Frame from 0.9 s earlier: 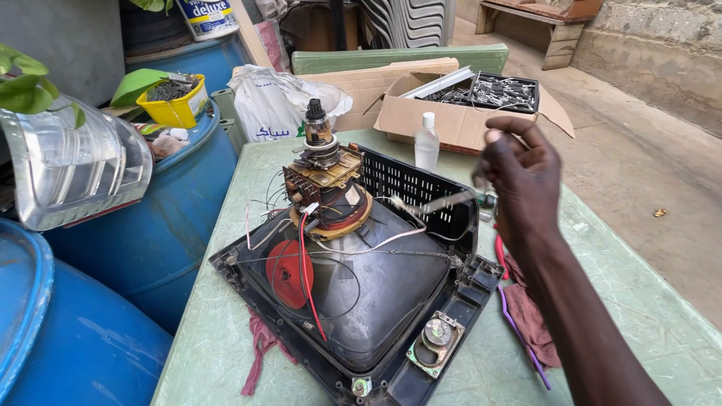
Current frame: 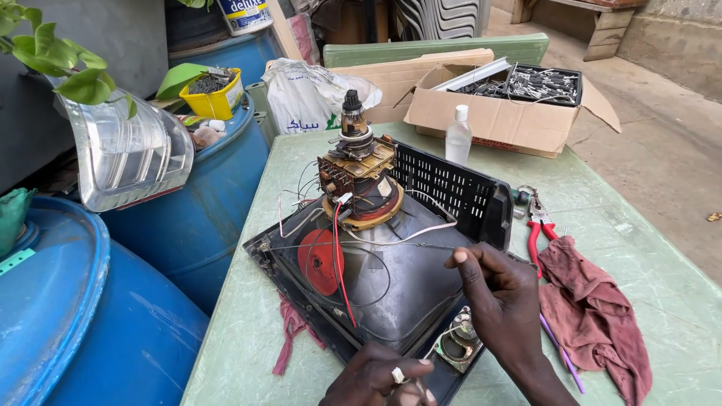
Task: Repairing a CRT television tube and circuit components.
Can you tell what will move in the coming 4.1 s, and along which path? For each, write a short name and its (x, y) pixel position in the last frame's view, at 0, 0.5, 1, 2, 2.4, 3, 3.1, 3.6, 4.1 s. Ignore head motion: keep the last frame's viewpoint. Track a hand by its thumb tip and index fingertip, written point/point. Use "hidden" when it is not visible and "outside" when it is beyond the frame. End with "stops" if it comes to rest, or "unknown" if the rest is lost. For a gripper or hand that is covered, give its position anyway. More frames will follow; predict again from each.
thin white wire with plastic connector: (442, 329) (421, 309) (445, 304) (440, 309) (428, 311) (457, 306) (462, 305) (455, 302) (449, 304)
left hand: (415, 391)/(420, 364) (418, 377)/(417, 356) (425, 382)/(419, 360) (422, 378)/(414, 357) (438, 394)/(434, 363) (430, 383)/(430, 356) (426, 381)/(426, 355) (422, 378)/(414, 348) (419, 382)/(406, 368)
right hand: (458, 256)/(449, 267) (452, 295)/(450, 270) (424, 389)/(428, 374) (427, 383)/(424, 371) (432, 392)/(425, 387) (434, 383)/(430, 370) (431, 380)/(428, 370) (437, 385)/(430, 363) (443, 388)/(430, 362)

